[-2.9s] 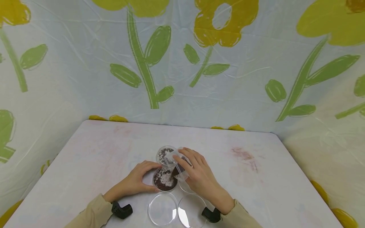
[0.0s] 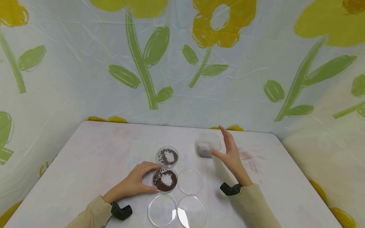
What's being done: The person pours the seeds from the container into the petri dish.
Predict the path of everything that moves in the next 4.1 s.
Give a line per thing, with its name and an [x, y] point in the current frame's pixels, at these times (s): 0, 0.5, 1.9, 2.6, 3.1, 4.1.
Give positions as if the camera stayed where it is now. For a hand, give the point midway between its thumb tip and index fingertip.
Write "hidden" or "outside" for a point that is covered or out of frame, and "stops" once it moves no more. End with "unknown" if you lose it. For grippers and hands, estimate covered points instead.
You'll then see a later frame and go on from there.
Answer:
clear petri dish lid: [189, 181] [189, 181] [190, 179] [172, 172] [165, 178] [163, 178]
right hand: [222, 140] [203, 157] [198, 176] [178, 170] [165, 178] [165, 180]

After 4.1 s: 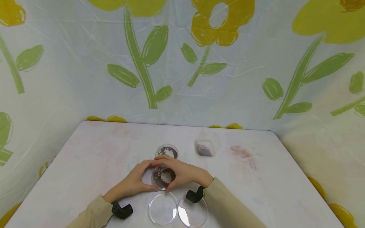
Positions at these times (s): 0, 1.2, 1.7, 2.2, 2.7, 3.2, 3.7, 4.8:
clear plastic seed container: [207, 145] [207, 145] [207, 145] [207, 145] [207, 145] [208, 145] [208, 144] [181, 179]
left hand: [164, 175] [164, 174] [162, 178] [157, 203] [166, 210] stops
right hand: [165, 179] [168, 181] [175, 162] [211, 134] [221, 139] [217, 142] [215, 141] [187, 176]

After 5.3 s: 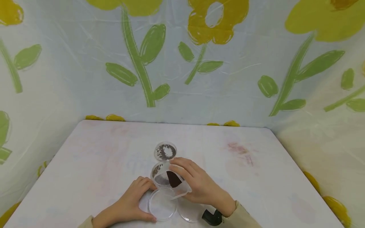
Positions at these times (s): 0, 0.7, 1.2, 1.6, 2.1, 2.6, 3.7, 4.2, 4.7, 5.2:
clear plastic seed container: [175, 181] [168, 183] [167, 182] [167, 182] [167, 183] [167, 182] [171, 178] [182, 163] [198, 140] [198, 140]

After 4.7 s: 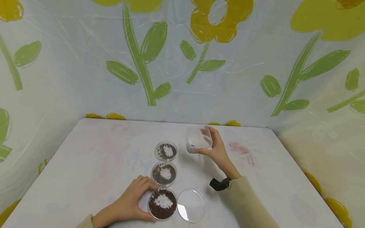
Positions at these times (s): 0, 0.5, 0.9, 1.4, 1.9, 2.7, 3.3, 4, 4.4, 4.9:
clear petri dish lid: [191, 205] [191, 205] [191, 205] [191, 205] [191, 205] [191, 205] [192, 205] [192, 203] [191, 202] [185, 201]
right hand: [207, 138] [209, 137] [210, 137] [213, 129] [208, 136] [202, 186] [200, 204] [199, 200] [198, 197] [190, 194]

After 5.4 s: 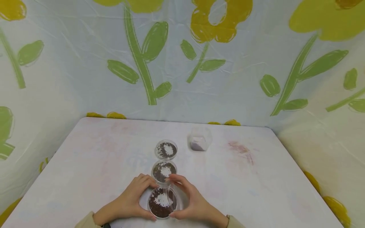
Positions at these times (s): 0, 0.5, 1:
clear petri dish lid: [172, 199] [164, 200] [163, 201]
right hand: [176, 194] [165, 199] [165, 202]

